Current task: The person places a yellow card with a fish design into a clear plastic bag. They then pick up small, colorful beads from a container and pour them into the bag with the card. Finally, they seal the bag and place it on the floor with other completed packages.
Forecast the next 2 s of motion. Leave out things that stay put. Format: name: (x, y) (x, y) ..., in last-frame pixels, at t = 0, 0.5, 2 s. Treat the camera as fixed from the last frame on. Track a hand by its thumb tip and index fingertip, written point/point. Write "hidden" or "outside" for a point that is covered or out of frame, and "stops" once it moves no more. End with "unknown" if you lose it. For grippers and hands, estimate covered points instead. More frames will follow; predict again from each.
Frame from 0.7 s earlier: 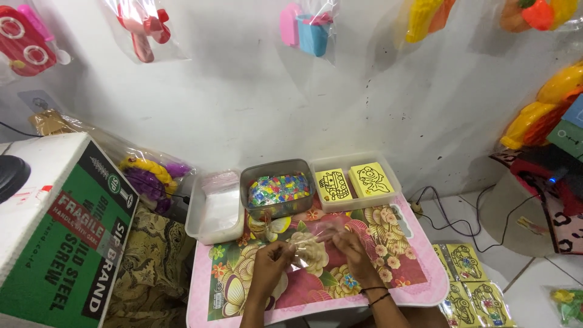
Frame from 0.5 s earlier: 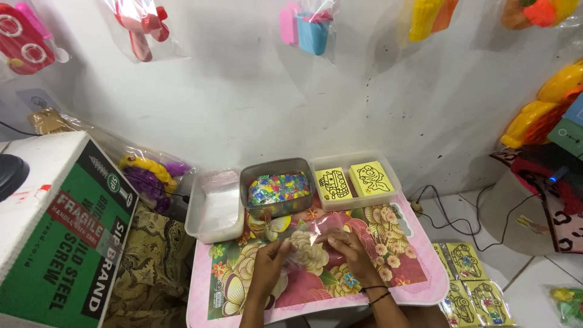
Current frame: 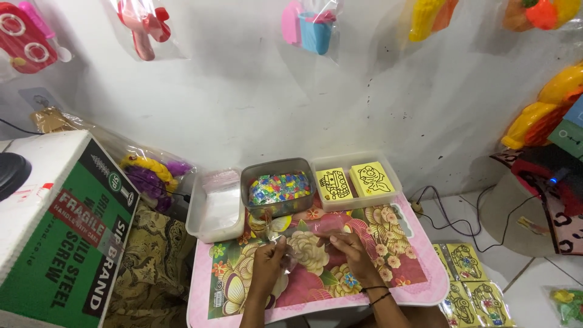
right hand: (331, 239)/(315, 235) (348, 227)/(332, 215) (349, 192)/(351, 189)

